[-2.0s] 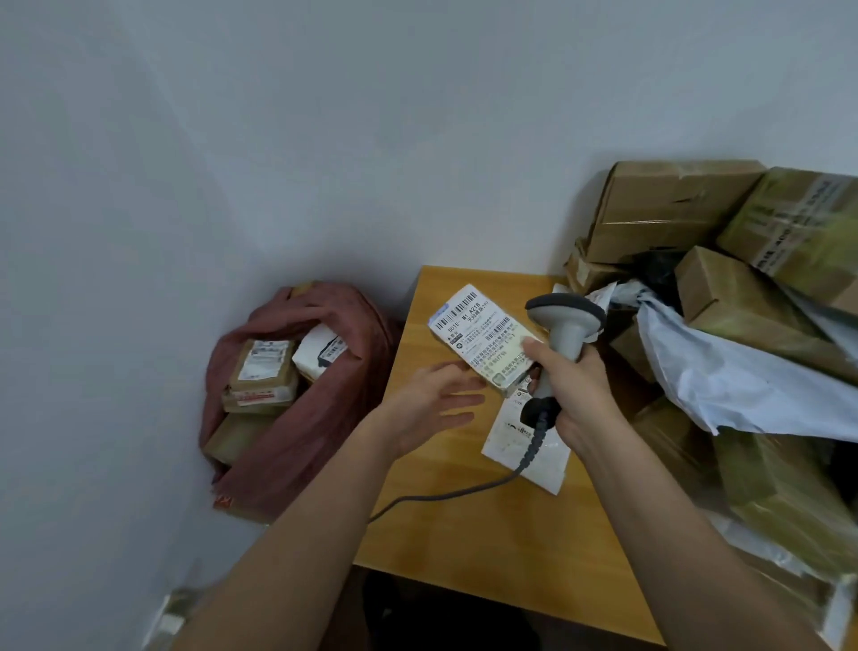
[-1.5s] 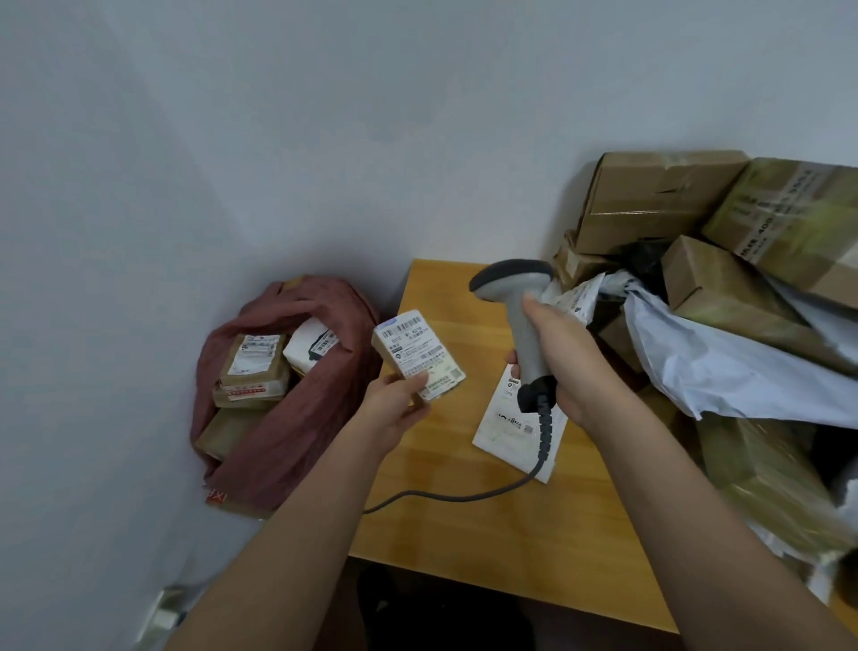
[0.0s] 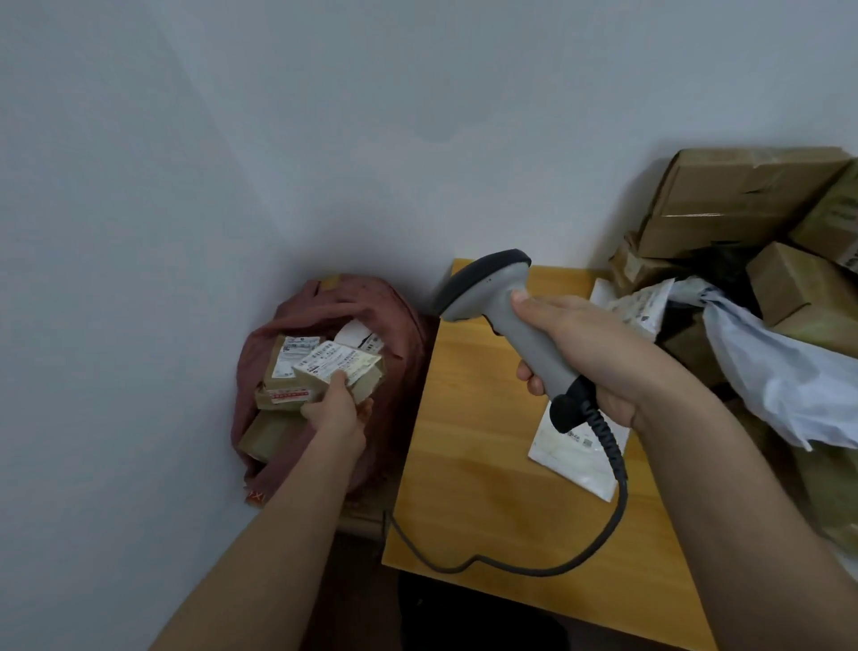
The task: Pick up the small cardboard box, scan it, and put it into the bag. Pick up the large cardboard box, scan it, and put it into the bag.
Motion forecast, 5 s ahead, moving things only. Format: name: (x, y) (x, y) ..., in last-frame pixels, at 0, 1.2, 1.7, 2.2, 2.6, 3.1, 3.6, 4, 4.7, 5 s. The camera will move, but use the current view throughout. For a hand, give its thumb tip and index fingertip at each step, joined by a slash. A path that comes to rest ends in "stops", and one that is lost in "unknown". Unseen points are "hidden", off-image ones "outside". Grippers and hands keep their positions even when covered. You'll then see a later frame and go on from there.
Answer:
gray corded barcode scanner: (513, 322) (508, 304) outside outside outside outside outside outside (632, 518) (639, 505)
small cardboard box with label: (338, 369) (313, 327) stops
large taped cardboard box: (834, 221) (834, 221) (834, 221) (834, 221) outside outside (833, 202) (587, 339) (499, 475) (495, 480)
left hand: (347, 371)/(337, 383) (354, 305)/(348, 307) (578, 304)/(589, 300) outside outside outside outside (664, 343)/(681, 362) (493, 531)/(506, 542) (463, 508)/(472, 526)
right hand: (503, 287)/(491, 322) (502, 272)/(490, 305) outside outside outside outside outside (825, 426)/outside (616, 552)/(625, 502) (614, 535)/(631, 491)

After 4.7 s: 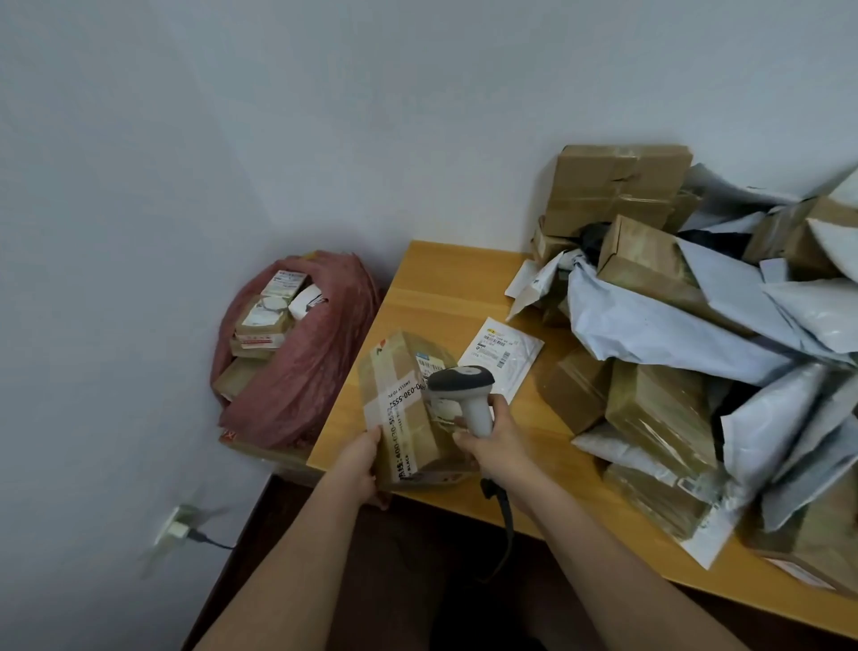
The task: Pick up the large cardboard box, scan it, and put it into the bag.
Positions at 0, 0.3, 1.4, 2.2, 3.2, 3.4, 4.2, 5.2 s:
gray corded barcode scanner: (473, 409) (491, 410) (453, 332) (498, 348) (347, 266) (299, 246) (294, 253) (265, 320)
large taped cardboard box: (416, 409) (413, 414) (418, 393) (420, 395) (233, 240) (189, 213) (176, 233) (102, 265)
red woven sack: (295, 349) (295, 349) (295, 349) (295, 349) (295, 349) (295, 349) (281, 354) (253, 326)
left hand: (382, 428)/(393, 439) (358, 406)/(369, 428) (429, 407)/(400, 412) (425, 417)/(395, 414) (281, 288)/(282, 282) (238, 263)/(264, 270) (241, 408)/(254, 406) (171, 354)/(183, 349)
right hand: (456, 431)/(472, 400) (466, 428)/(490, 402) (447, 313)/(440, 332) (470, 360)/(479, 356) (307, 261)/(349, 261) (262, 242)/(307, 238) (262, 262)/(301, 249) (238, 347)/(265, 308)

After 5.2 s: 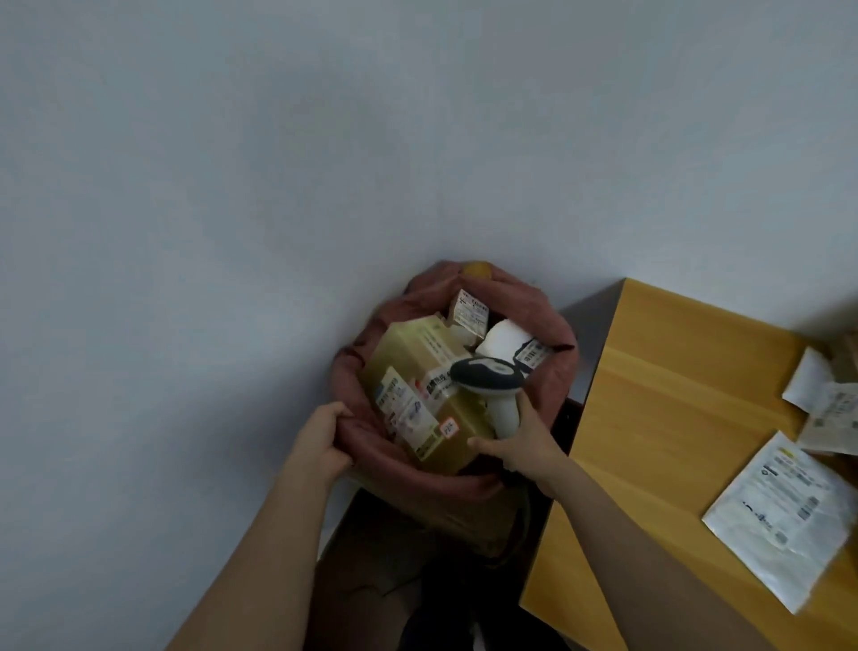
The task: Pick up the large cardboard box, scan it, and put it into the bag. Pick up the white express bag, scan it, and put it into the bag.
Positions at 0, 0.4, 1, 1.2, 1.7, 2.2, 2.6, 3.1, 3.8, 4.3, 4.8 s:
gray corded barcode scanner: (499, 403) (575, 380) (607, 341) (684, 262) (646, 309) (664, 287) (697, 197) (680, 238) (692, 312) (688, 354) (822, 457)
large taped cardboard box: (424, 392) (458, 375) stops
red woven sack: (453, 387) (448, 387) (460, 383) (487, 364) (483, 370) (486, 372) (455, 313) (453, 335) (467, 368) (478, 361) (494, 347)
left hand: (360, 418)/(373, 411) (374, 398)/(380, 406) (387, 399)/(392, 407) (366, 379)/(378, 384) (379, 287)/(394, 313) (390, 284)/(408, 282) (333, 231)/(338, 210) (346, 261)/(358, 239) (458, 333)/(468, 327) (487, 267)/(497, 247) (547, 343)/(555, 346)
right hand: (462, 438)/(494, 380) (549, 390)/(573, 370) (581, 351)/(595, 332) (634, 271)/(667, 256) (602, 315)/(631, 309) (620, 296)/(647, 288) (646, 205)/(683, 194) (640, 233)/(668, 239) (657, 311)/(682, 311) (653, 345)/(671, 337) (779, 443)/(766, 425)

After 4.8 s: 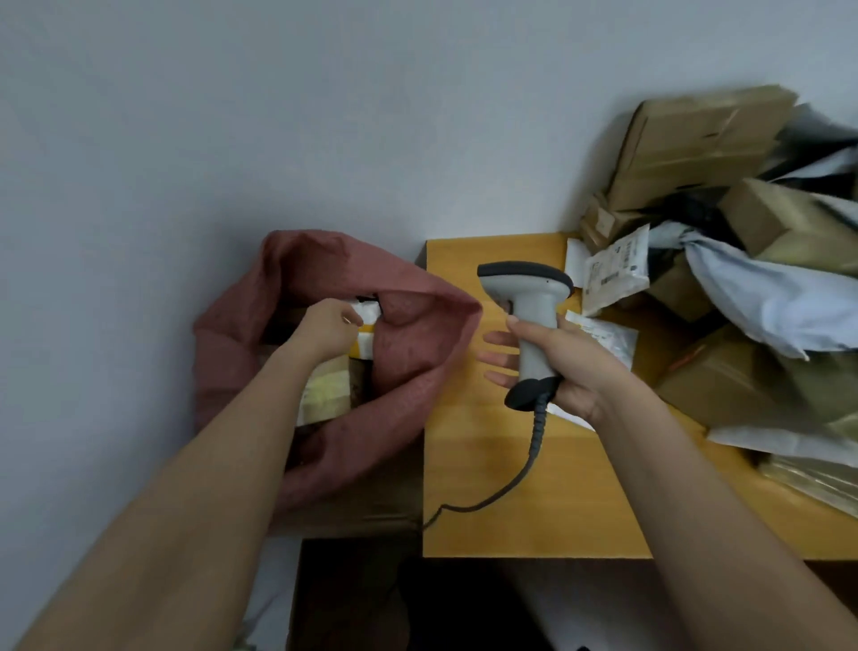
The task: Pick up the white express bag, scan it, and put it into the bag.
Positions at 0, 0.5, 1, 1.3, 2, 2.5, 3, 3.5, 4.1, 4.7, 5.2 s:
gray corded barcode scanner: (534, 319) outside outside outside outside outside outside outside outside outside outside
white express bag with blue-marked label: hidden outside outside outside outside outside outside outside (852, 240) (682, 200) (632, 204)
left hand: (347, 324)/(360, 324) (644, 318)/(649, 316) outside outside outside outside outside outside outside outside/(802, 112) (817, 205)/(743, 128)
right hand: (501, 323)/(500, 314) outside outside outside outside outside outside outside outside outside outside

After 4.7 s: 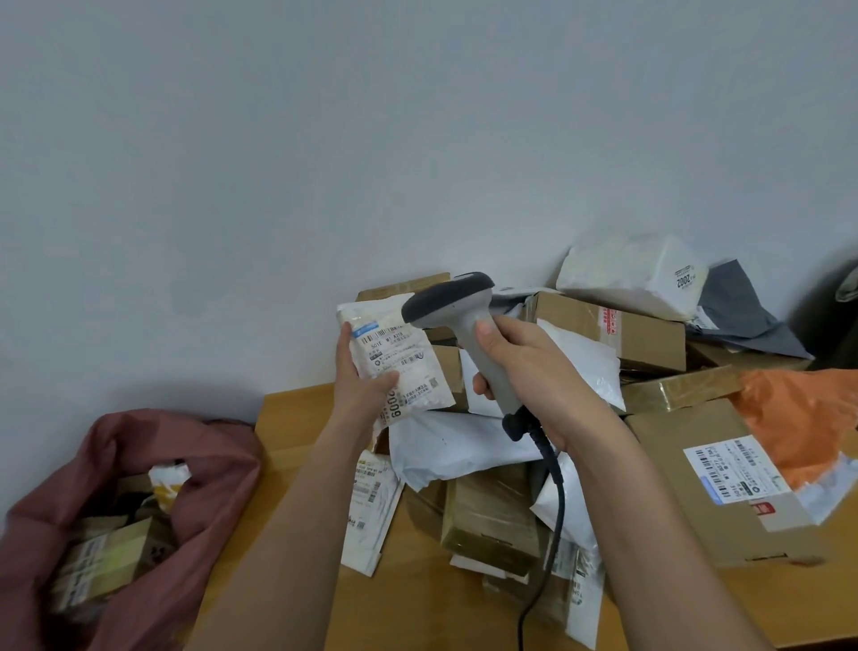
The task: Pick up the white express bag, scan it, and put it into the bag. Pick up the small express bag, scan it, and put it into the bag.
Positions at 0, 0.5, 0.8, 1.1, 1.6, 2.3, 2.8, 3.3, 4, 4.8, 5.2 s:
gray corded barcode scanner: (473, 338) (502, 323) (530, 323) (508, 332) (360, 375) (235, 407) (407, 375) (695, 359) (714, 325) (626, 320) (617, 315)
white express bag with blue-marked label: (395, 357) (378, 359) (376, 359) (364, 370) (258, 445) (130, 512) stops
small white express bag marked 7009: (587, 360) (587, 360) (587, 360) (587, 360) (587, 360) (587, 360) (587, 360) (575, 367) (533, 319) (520, 338) (506, 310)
left hand: (398, 376)/(348, 325) (385, 377)/(330, 333) (386, 378)/(335, 346) (379, 389)/(364, 377) (244, 456)/(238, 459) (149, 478)/(158, 481) (319, 375)/(321, 372) (552, 374)/(561, 345) (516, 321)/(532, 312) (524, 307)/(520, 298) (507, 318)/(505, 301)
right hand: (477, 316)/(458, 343) (507, 296)/(482, 326) (534, 293)/(508, 326) (515, 306)/(483, 327) (357, 349)/(339, 370) (231, 384)/(222, 405) (409, 350)/(392, 367) (704, 336)/(676, 347) (684, 317)/(684, 315) (579, 339)/(607, 321) (573, 306)/(601, 301)

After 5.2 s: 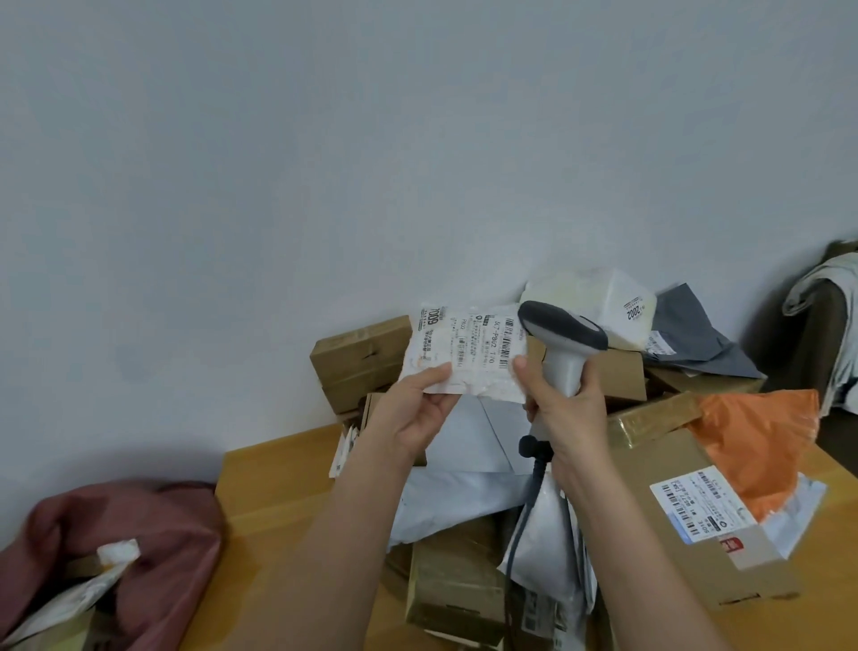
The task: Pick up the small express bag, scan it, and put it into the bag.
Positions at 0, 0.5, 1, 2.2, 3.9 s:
gray corded barcode scanner: (560, 362) (566, 364) (568, 361) (565, 370) (189, 503)
small white express bag marked 7009: (465, 352) (493, 407) (455, 398) (395, 392) (41, 612)
left hand: (455, 370)/(453, 351) (456, 370)/(443, 353) (446, 404)/(450, 397) (389, 409)/(384, 396) (72, 619)/(98, 619)
right hand: (516, 357)/(546, 347) (521, 395)/(547, 350) (537, 367)/(544, 362) (571, 343)/(538, 368) (159, 506)/(179, 517)

